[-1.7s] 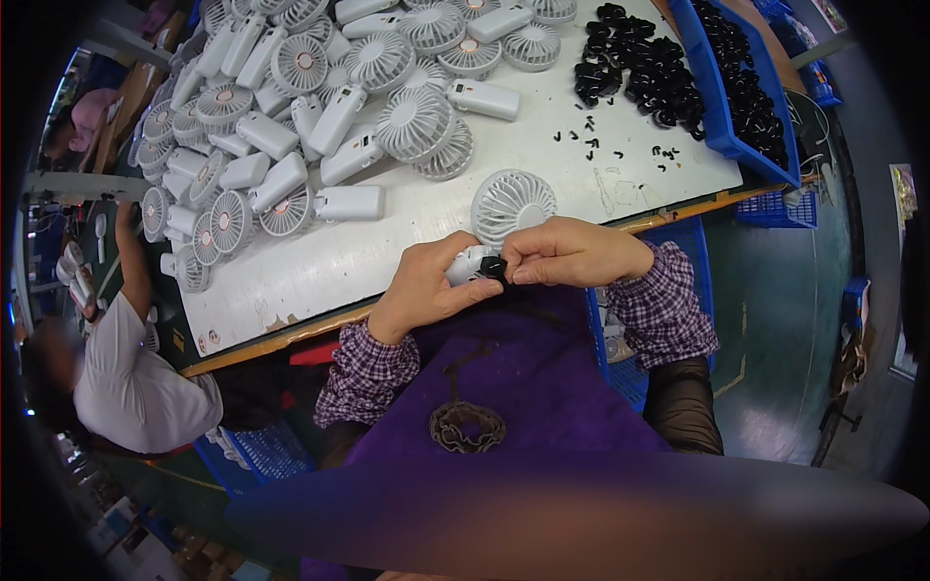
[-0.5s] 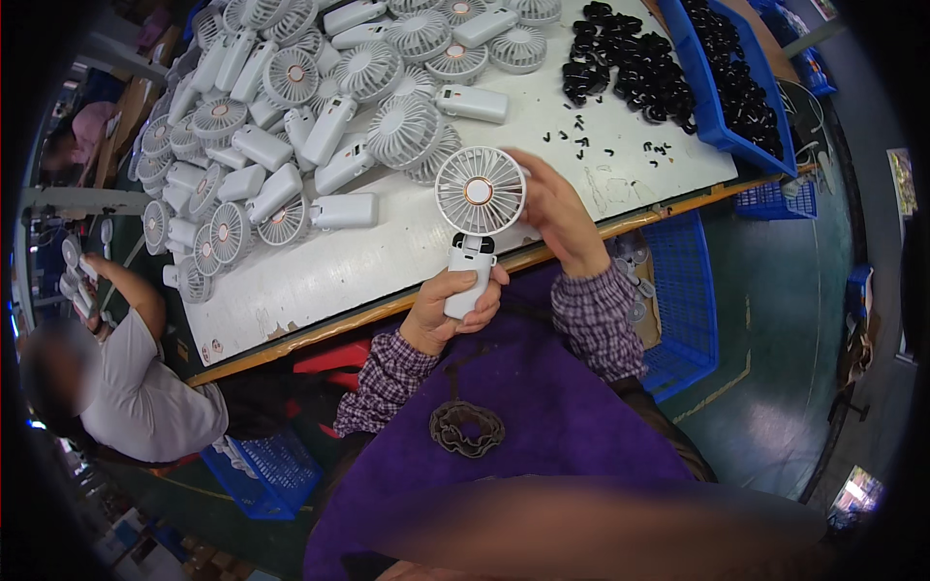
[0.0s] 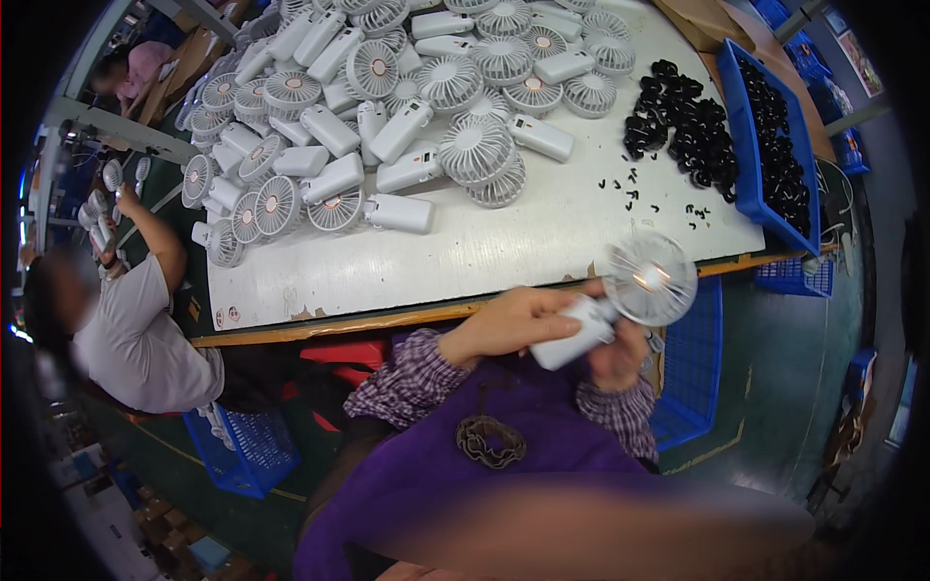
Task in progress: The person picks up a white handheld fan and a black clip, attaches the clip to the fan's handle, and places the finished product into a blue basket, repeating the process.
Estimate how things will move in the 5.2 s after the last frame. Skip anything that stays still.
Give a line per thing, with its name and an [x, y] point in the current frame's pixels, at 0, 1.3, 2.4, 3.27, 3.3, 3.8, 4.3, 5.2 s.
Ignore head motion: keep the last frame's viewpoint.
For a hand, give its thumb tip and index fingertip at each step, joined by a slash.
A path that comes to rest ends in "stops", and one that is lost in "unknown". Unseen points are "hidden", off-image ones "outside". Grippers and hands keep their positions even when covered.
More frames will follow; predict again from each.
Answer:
white handheld fan: [453, 157] [534, 276] [532, 227] [536, 240] [532, 241] [628, 302] hidden hidden
white handheld fan: [304, 193] [304, 193] [304, 193] [304, 193] [304, 193] [304, 193] [294, 213] [538, 290]
left hand: [561, 311]/[569, 316] [530, 306]/[510, 289] [534, 282]/[515, 250] [519, 273]/[546, 291] [516, 278]/[544, 295] [552, 310]/[560, 315] [336, 207]/[320, 182] [476, 258]/[494, 262]
right hand: [637, 317]/[610, 281] [543, 268]/[553, 235] [547, 277]/[543, 272] [559, 208]/[554, 184] [560, 219]/[550, 193] [649, 311]/[620, 281] [630, 340]/[634, 338] [545, 323]/[564, 271]

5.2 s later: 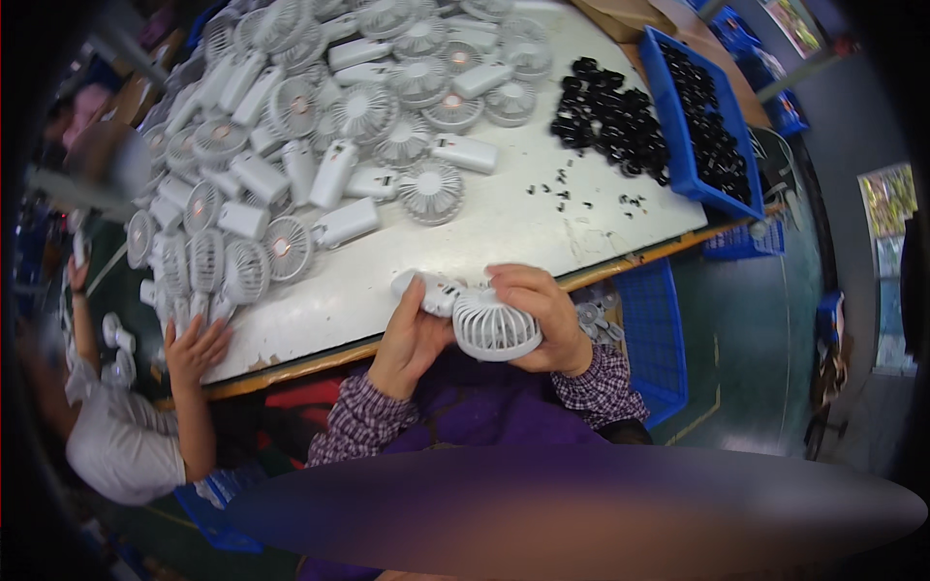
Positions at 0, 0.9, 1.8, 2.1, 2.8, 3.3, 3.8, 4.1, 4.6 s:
white handheld fan: [477, 314] [466, 350] [459, 230] [456, 243] [494, 252] [569, 296] hidden hidden hidden
black plastic clip: hidden hidden [517, 248] [461, 279] [483, 267] [557, 304] hidden hidden hidden
white handheld fan: [176, 279] [176, 279] [176, 279] [176, 279] [176, 279] [176, 279] [193, 286] [197, 293] [214, 308]
white handheld fan: [205, 277] [205, 277] [205, 277] [205, 277] [205, 277] [205, 277] [205, 277] [222, 287] [240, 290]
white handheld fan: [238, 285] [238, 285] [238, 285] [238, 285] [238, 285] [238, 285] [238, 285] [238, 285] [276, 283]
left hand: [418, 285]/[437, 285] [450, 353]/[453, 374] [457, 276]/[458, 263] [467, 282]/[455, 278] [456, 268]/[501, 298] [542, 325]/[555, 341] [198, 308]/[182, 307] [231, 305]/[197, 292] [255, 332]/[225, 313]
right hand: [495, 338]/[505, 286] [530, 324]/[514, 289] [530, 255]/[524, 257] [477, 302]/[471, 307] [505, 218]/[502, 195] [583, 304]/[552, 268] [602, 346]/[596, 332] [599, 295]/[582, 297] [269, 317]/[268, 317]

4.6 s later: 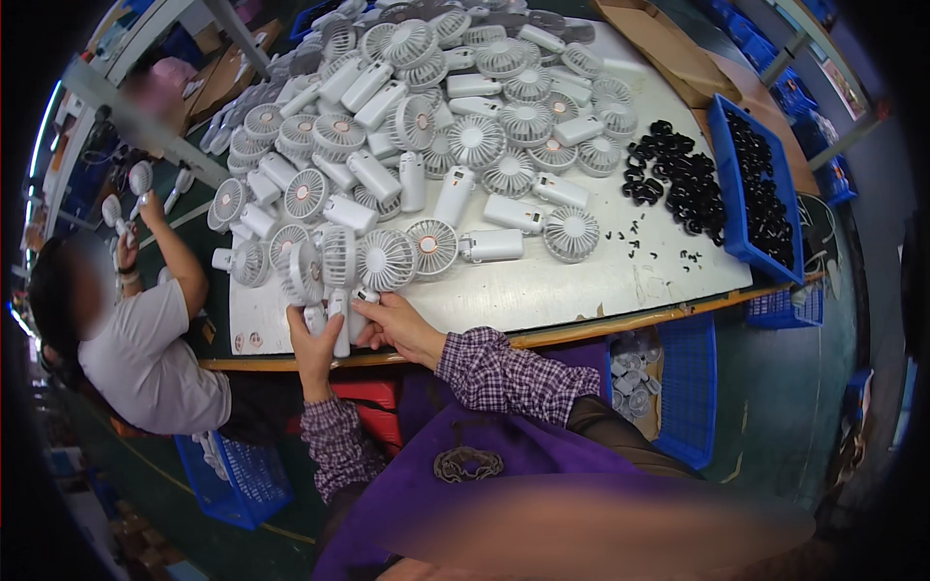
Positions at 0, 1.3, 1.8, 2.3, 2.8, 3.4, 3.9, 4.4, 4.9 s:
white handheld fan: [307, 288] [444, 166] [555, 232] [592, 286] [536, 258] [552, 237] [589, 241] [579, 252] [584, 263]
black plastic clip: hidden hidden hidden hidden [644, 193] [648, 207] [577, 288] [562, 279] [551, 282]
white handheld fan: [339, 276] [505, 166] stops
white handheld fan: [376, 277] [585, 179] [582, 190] stops
left hand: [337, 319]/[308, 296] [447, 201]/[446, 185] [555, 278]/[536, 250] [568, 302]/[560, 309] [510, 280]/[514, 284] [537, 260]/[538, 261] [577, 294]/[563, 269] [567, 287]/[550, 285] [565, 280]/[563, 288]
right hand: [358, 307]/[354, 308] [580, 181]/[566, 192] [618, 188]/[602, 182] [596, 269]/[602, 248] [649, 210]/[642, 198] [649, 219]/[650, 222] [597, 294]/[588, 298] [584, 298]/[583, 278] [600, 302]/[605, 272]

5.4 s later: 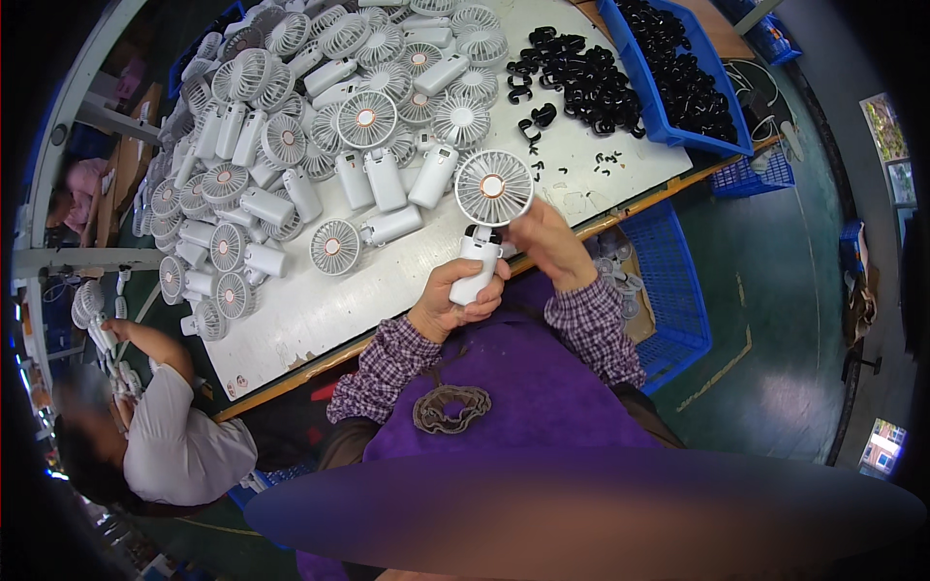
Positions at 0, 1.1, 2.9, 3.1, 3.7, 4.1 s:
white handheld fan: [487, 218] [570, 249] hidden hidden hidden hidden
black plastic clip: [482, 234] [554, 269] hidden hidden hidden hidden
white handheld fan: [373, 144] [373, 144] [468, 249] [446, 233] [465, 181] [468, 199]
black plastic clip: hidden hidden [531, 126] [529, 127] [469, 217] [453, 230]
left hand: [475, 260]/[506, 276] [543, 296]/[558, 314] [474, 269]/[471, 277] [445, 251]/[448, 257] [478, 230]/[470, 213] [469, 225]/[466, 232]
right hand: [508, 220]/[495, 189] [583, 280]/[532, 217] [490, 216]/[489, 199] [521, 137]/[530, 131] [490, 231]/[485, 231] [515, 228]/[508, 213]

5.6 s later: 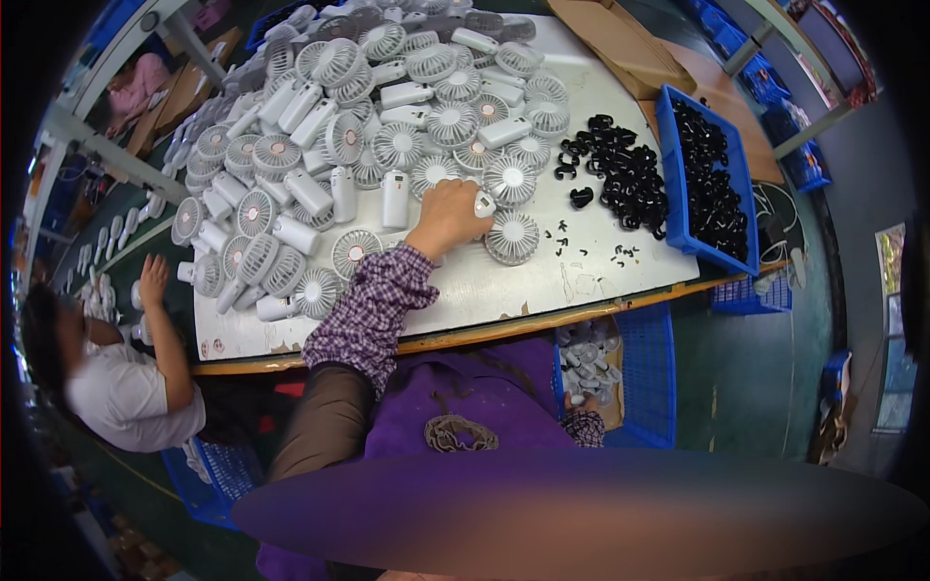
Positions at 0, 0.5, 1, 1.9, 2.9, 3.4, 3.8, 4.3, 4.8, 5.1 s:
white handheld fan: [494, 192] [554, 336] [481, 319] [469, 261] [525, 314] [484, 266] [559, 304] hidden hidden hidden
black plastic clip: [581, 198] [581, 198] [581, 198] [573, 187] [514, 325] [478, 280] [543, 319] hidden hidden hidden
white handheld fan: [366, 253] [366, 253] [366, 253] [366, 253] [366, 253] [366, 253] [366, 253] [386, 254] [454, 259] [522, 322]
left hand: [495, 223]/[484, 192] [531, 361]/[536, 326] [475, 327]/[469, 338] [463, 292]/[469, 284] [511, 296]/[516, 350] [465, 306]/[491, 326] [533, 332]/[541, 344] [422, 267]/[416, 242] [414, 234]/[419, 222] [482, 365]/[502, 338]
right hand: [590, 394]/[589, 396] [590, 313]/[592, 286] [529, 276]/[528, 269] [587, 196]/[582, 197] [553, 303]/[548, 248] [501, 277]/[485, 250] [578, 322]/[561, 293] [596, 393]/[596, 395] [585, 322]/[558, 319] [566, 293]/[542, 276]

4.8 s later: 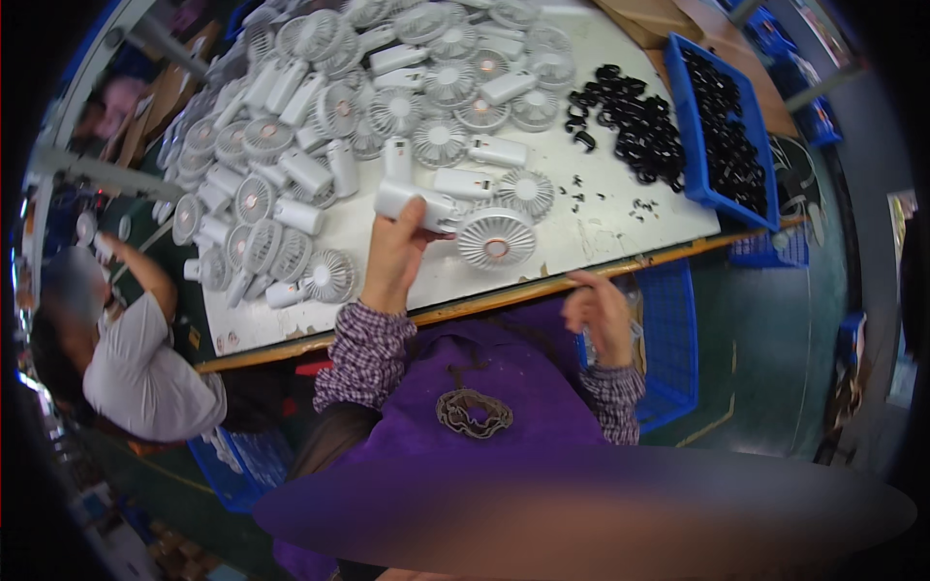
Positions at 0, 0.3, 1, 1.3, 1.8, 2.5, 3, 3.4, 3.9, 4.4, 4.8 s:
white handheld fan: [462, 224] [539, 286] [518, 294] [470, 246] [474, 185] [503, 215] [508, 234] [536, 233] [548, 249] [580, 242] [625, 302]
black plastic clip: [584, 141] [584, 141] [584, 141] [584, 141] [527, 213] [492, 241] [487, 261] [522, 247] [533, 268] [560, 249] [607, 307]
left hand: [416, 201]/[420, 188] [500, 332]/[520, 303] [506, 304]/[499, 316] [451, 257]/[459, 268] [476, 232]/[473, 220] [502, 251]/[486, 244] [479, 239]/[495, 265] [507, 262]/[530, 288] [511, 285]/[542, 311] [540, 281]/[531, 248] [568, 329]/[575, 292]
right hand: [601, 279]/[573, 276] [581, 251]/[555, 234] [532, 272]/[529, 249] [586, 181]/[583, 161] [545, 213]/[536, 207] [512, 250]/[506, 259] [515, 263]/[511, 246] [546, 214]/[543, 194] [557, 273]/[515, 238] [590, 277]/[578, 232] [629, 311]/[622, 286]

